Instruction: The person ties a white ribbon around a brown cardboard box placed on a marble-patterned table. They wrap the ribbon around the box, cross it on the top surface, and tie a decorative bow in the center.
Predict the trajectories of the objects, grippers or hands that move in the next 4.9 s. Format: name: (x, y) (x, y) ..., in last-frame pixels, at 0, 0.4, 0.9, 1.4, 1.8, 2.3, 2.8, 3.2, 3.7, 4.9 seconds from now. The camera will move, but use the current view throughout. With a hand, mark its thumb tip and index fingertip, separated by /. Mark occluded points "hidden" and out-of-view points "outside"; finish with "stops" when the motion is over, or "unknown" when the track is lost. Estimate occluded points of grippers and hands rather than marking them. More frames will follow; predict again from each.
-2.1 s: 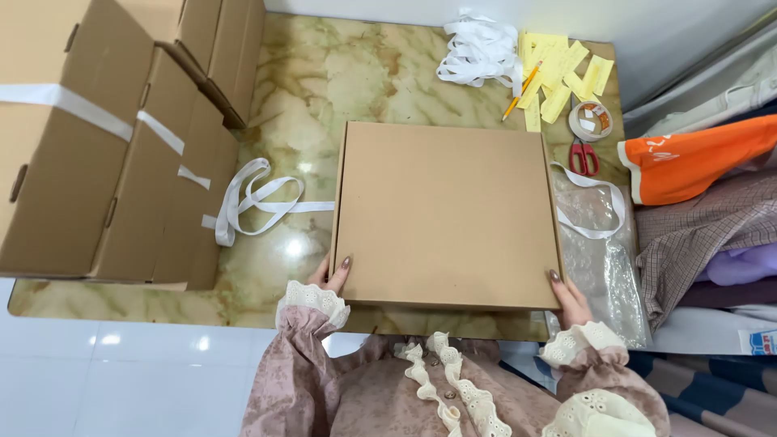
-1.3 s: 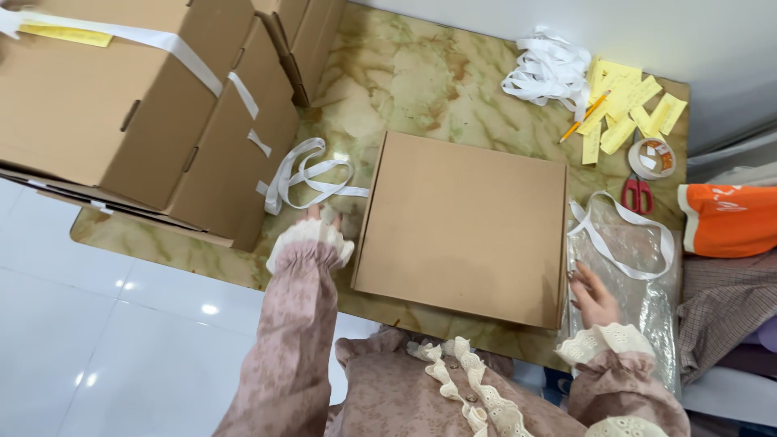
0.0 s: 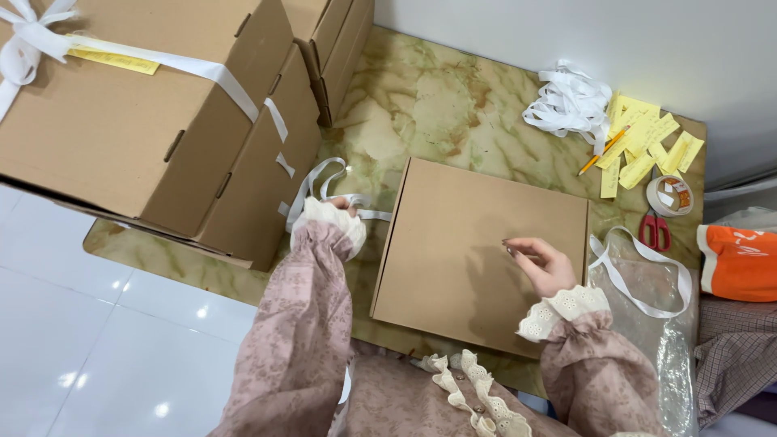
long white ribbon: (346, 202) (451, 223) (522, 247) (535, 244) (557, 249) (539, 260) (586, 261) (562, 257) (549, 255) (530, 252)
left hand: (348, 207)/(358, 214) (462, 210)/(467, 206) (509, 231)/(516, 221) (457, 234)/(468, 205) (498, 250)/(493, 255) (517, 268)/(505, 281) (581, 269)/(575, 288) (564, 263)/(558, 281) (556, 262)/(548, 283) (553, 260)/(551, 270)
right hand: (510, 253)/(507, 241) (438, 258)/(445, 206) (529, 202)/(509, 223) (768, 198)/(695, 259) outside outside unknown

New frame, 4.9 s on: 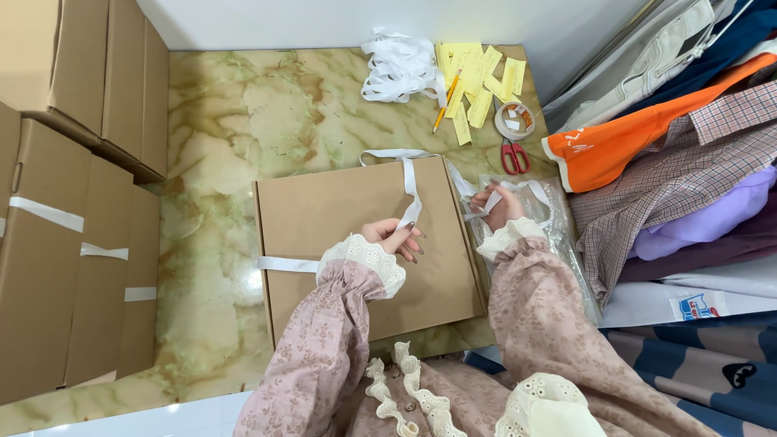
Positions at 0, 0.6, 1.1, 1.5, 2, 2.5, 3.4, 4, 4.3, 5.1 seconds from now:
long white ribbon: (409, 218) (402, 212) (404, 198) (423, 216) (390, 232) (382, 233) (370, 242) (378, 242) (360, 238) (352, 238)
left hand: (413, 225)/(417, 234) (407, 218)/(414, 226) (412, 212)/(419, 207) (394, 224)/(420, 218) (372, 221)/(377, 221) (309, 237)/(299, 239) (311, 242)/(304, 215) (340, 242)/(339, 247) (293, 247)/(291, 255) (303, 302)/(294, 308)
right hand: (496, 183)/(486, 186) (545, 152)/(523, 151) (419, 236)/(405, 197) (391, 235)/(379, 217) (380, 222)/(364, 225) (382, 216)/(380, 239) (359, 234)/(378, 258) (381, 225)/(383, 243) (395, 193)/(377, 208) (404, 90)/(394, 105)

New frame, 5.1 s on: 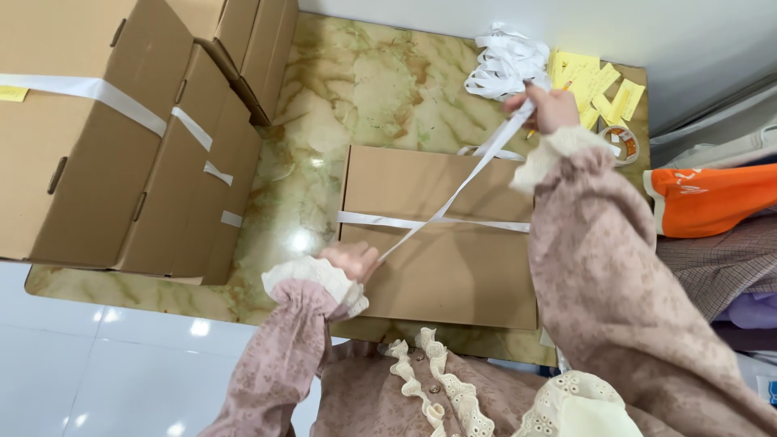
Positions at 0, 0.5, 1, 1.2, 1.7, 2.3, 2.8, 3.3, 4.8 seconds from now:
long white ribbon: (435, 220) (425, 237) (418, 242) (417, 245) (428, 235) (433, 248) (434, 248) (451, 227) (443, 204)
left hand: (376, 265)/(367, 268) (370, 292)/(371, 294) (385, 294)/(383, 307) (381, 319)/(379, 324) (342, 384)/(340, 382) (314, 350)/(315, 342) (404, 266)/(406, 245) (425, 230)/(423, 232) (379, 176)/(366, 139)
right hand: (523, 88)/(508, 102) (450, 106)/(469, 123) (399, 254)/(402, 259) (403, 249)/(405, 249) (418, 247)/(414, 246) (426, 262)/(424, 261) (428, 264)/(424, 270) (438, 246)/(430, 258) (401, 209)/(393, 222)

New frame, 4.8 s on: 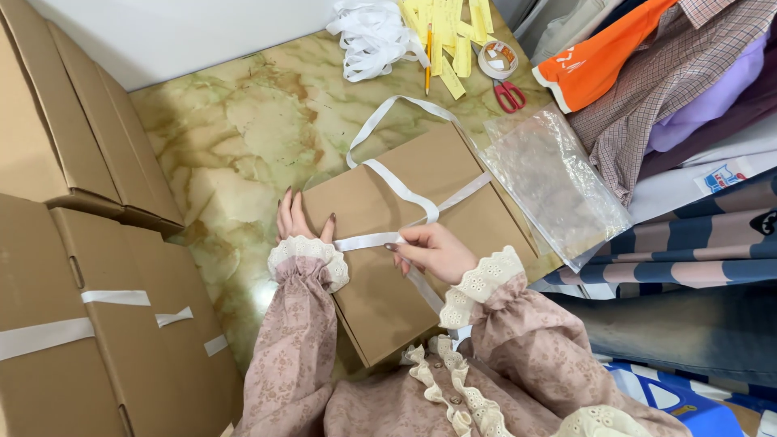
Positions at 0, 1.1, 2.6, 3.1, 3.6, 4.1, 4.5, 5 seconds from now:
flat brown cardboard box: (413, 237) (413, 237) (413, 237) (413, 237) (413, 237) (413, 237) (391, 245) (384, 204)
long white ribbon: (425, 221) (404, 227) (456, 221) (462, 206) (453, 217) (410, 234) (401, 225) (385, 186)
left hand: (333, 218)/(299, 193) (331, 216)/(299, 193) (412, 208)/(420, 194) (412, 184)/(411, 190) (401, 175)/(399, 181) (371, 170)/(366, 177) (350, 170)/(347, 180) (303, 168)/(303, 174)
right hand: (392, 248)/(392, 265) (363, 266)/(364, 280) (414, 286)/(416, 308) (431, 269)/(426, 291) (455, 288)/(454, 314) (477, 337)/(478, 355) (466, 313)/(460, 314) (496, 223)/(493, 224)

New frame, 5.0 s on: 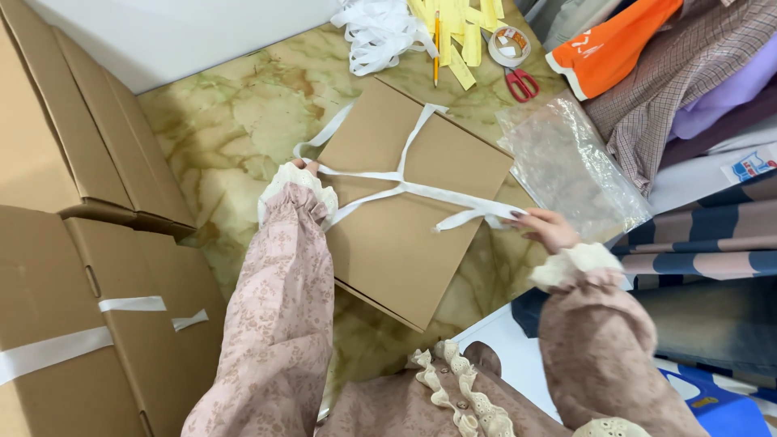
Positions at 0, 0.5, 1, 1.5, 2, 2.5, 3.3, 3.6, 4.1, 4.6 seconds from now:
flat brown cardboard box: (401, 200) (401, 199) (401, 199) (401, 199) (401, 199) (401, 199) (414, 203) (422, 209) stops
long white ribbon: (401, 182) (415, 180) (406, 177) (404, 178) (400, 175) (399, 171) (410, 184) (417, 189) stops
left hand: (318, 166)/(318, 172) (309, 153)/(308, 156) (291, 129)/(289, 142) (295, 142)/(285, 145) (287, 138)/(277, 153) (331, 152)/(316, 161) (350, 160)/(328, 170) (351, 173)/(333, 184) (350, 177)/(338, 191) (352, 172)/(335, 185)
right hand: (516, 217)/(513, 218) (581, 248)/(589, 265) (564, 274)/(564, 286) (573, 275)/(574, 283) (532, 236)/(542, 221) (475, 226)/(487, 217) (497, 233)/(500, 232) (509, 232)/(513, 226) (509, 244)/(513, 233) (511, 247)/(514, 235)

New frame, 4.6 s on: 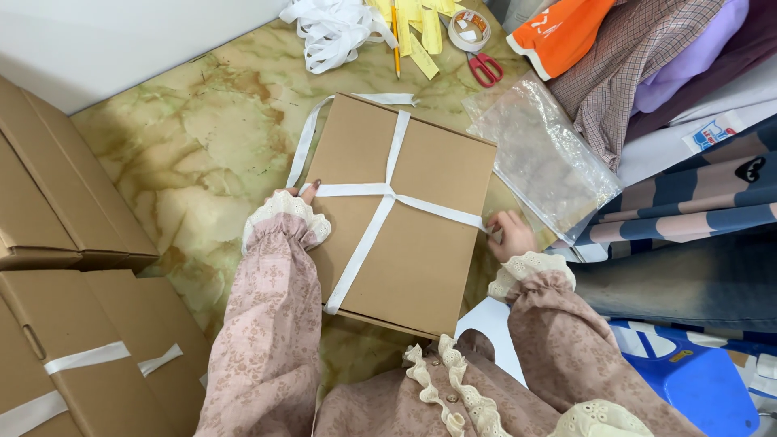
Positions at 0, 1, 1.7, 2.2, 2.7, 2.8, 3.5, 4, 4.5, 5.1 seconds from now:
flat brown cardboard box: (395, 212) (397, 216) (400, 218) (400, 215) (406, 167) (411, 155) (437, 193) (445, 269) (419, 269) (410, 272)
long white ribbon: (390, 192) (388, 194) (390, 198) (391, 196) (400, 171) (403, 169) (414, 195) (407, 268) (392, 280) (380, 271)
left hand: (319, 184)/(303, 197) (315, 179)/(290, 199) (330, 184)/(303, 201) (338, 187)/(312, 195) (325, 175)/(296, 155) (303, 177)/(280, 152) (257, 226)/(270, 201) (302, 287)/(270, 259) (337, 302)/(288, 296) (311, 278)/(299, 274)
right hand: (489, 239)/(492, 227) (466, 225)/(473, 240) (463, 205)/(480, 223) (451, 199)/(473, 210) (503, 159)/(499, 155) (526, 148)/(508, 139) (550, 158)/(525, 146) (544, 205)/(525, 175) (511, 235)/(510, 200) (492, 213)/(501, 193)

